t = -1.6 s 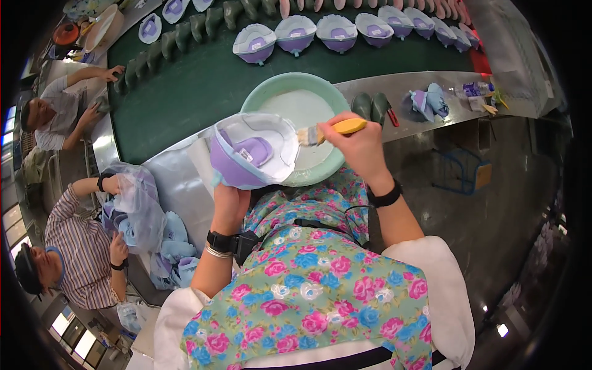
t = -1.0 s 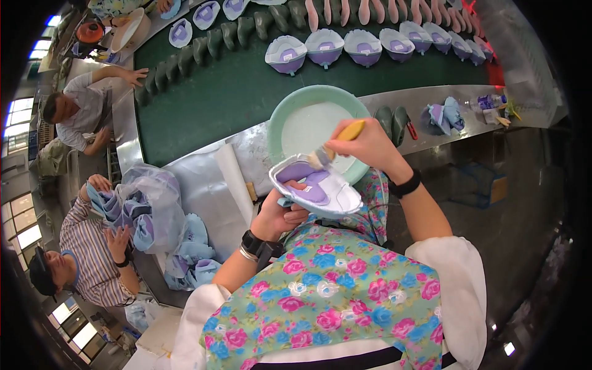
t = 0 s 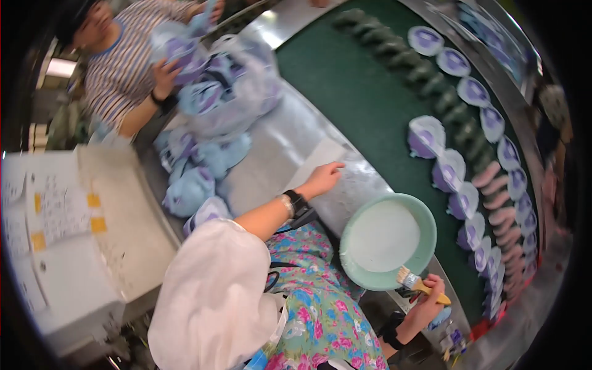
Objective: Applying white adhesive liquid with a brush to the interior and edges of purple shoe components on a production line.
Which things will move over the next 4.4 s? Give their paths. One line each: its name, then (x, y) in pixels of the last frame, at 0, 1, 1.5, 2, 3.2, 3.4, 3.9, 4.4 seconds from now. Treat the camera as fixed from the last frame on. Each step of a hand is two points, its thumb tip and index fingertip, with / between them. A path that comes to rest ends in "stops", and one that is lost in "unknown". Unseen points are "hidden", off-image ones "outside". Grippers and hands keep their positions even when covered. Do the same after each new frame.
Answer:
yellow-handled glue brush: (423, 286) (393, 263) (392, 282) (388, 281) (381, 247) (364, 243) (353, 254) (375, 239)
purple and blue shoe upper: hidden (238, 236) (239, 231) (271, 158) (378, 207) (365, 213) (328, 235) (296, 261)
left hand: (335, 174)/(338, 165) (228, 194)/(224, 180) (246, 233)/(237, 212) (262, 157)/(271, 168) (348, 200)/(374, 195) (334, 209)/(367, 204) (304, 224)/(321, 192) (266, 251)/(291, 235)
right hand: (438, 281)/(429, 283) (410, 241)/(404, 234) (409, 263)/(405, 255) (403, 264)/(398, 256) (370, 238)/(396, 223) (345, 244)/(365, 230) (346, 253)/(350, 247) (374, 239)/(378, 238)

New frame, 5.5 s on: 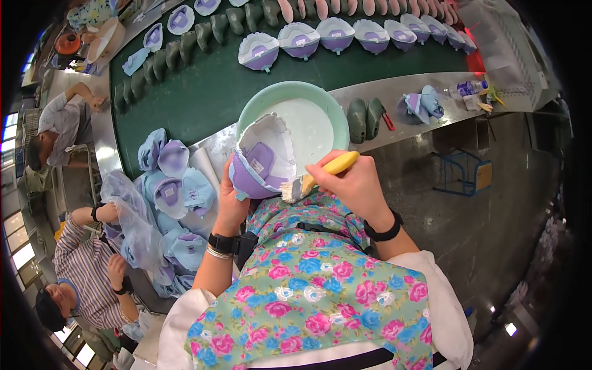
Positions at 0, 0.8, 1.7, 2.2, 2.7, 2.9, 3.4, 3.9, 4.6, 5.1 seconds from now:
yellow-handled glue brush: (319, 175) (298, 133) (336, 121) (329, 130) (321, 140) (324, 159) (345, 161) (270, 187) (176, 222) (216, 211)
purple and blue shoe upper: (264, 157) (288, 182) (248, 68) stops
purple and blue shoe upper: (173, 157) (173, 157) (173, 157) (173, 157) (173, 157) (173, 157) (194, 152) (112, 163) (140, 198) (195, 156)
left hand: (249, 179)/(236, 152) (269, 180)/(268, 193) (158, 145)/(154, 153) (135, 189)/(130, 176) (197, 139)/(200, 137) (168, 148)/(168, 145) (198, 135)/(201, 127) (113, 175)/(109, 174) (153, 202)/(151, 194) (98, 207)/(91, 200)
right hand: (312, 168)/(318, 174) (295, 135)/(301, 134) (337, 102)/(337, 115) (262, 101)/(268, 115) (305, 135)/(307, 148) (306, 151)/(307, 164) (328, 155)/(328, 166) (257, 148)/(263, 161) (180, 224)/(165, 212) (213, 216)/(207, 200)

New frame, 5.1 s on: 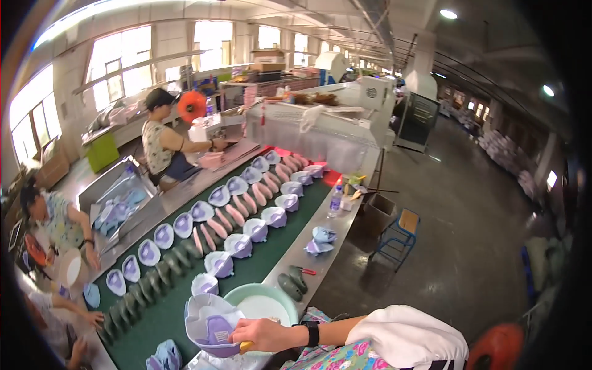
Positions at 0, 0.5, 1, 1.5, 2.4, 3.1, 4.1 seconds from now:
yellow-handled glue brush: (245, 347) (254, 342) (278, 294) (267, 316) (272, 304) (247, 298) (281, 305)
purple and blue shoe upper: (214, 326) (226, 330) (275, 362) outside (244, 330) (244, 336) (192, 297)
left hand: outside (223, 348)/(206, 334) outside/(255, 369) outside (244, 348)/(236, 338) (236, 339)/(244, 336) (201, 316)/(201, 314)
right hand: (245, 352)/(236, 342) (253, 356)/(243, 347) (269, 298)/(273, 296) (268, 318)/(267, 316) (266, 302)/(270, 302) (247, 298)/(246, 296) (279, 300)/(283, 301)

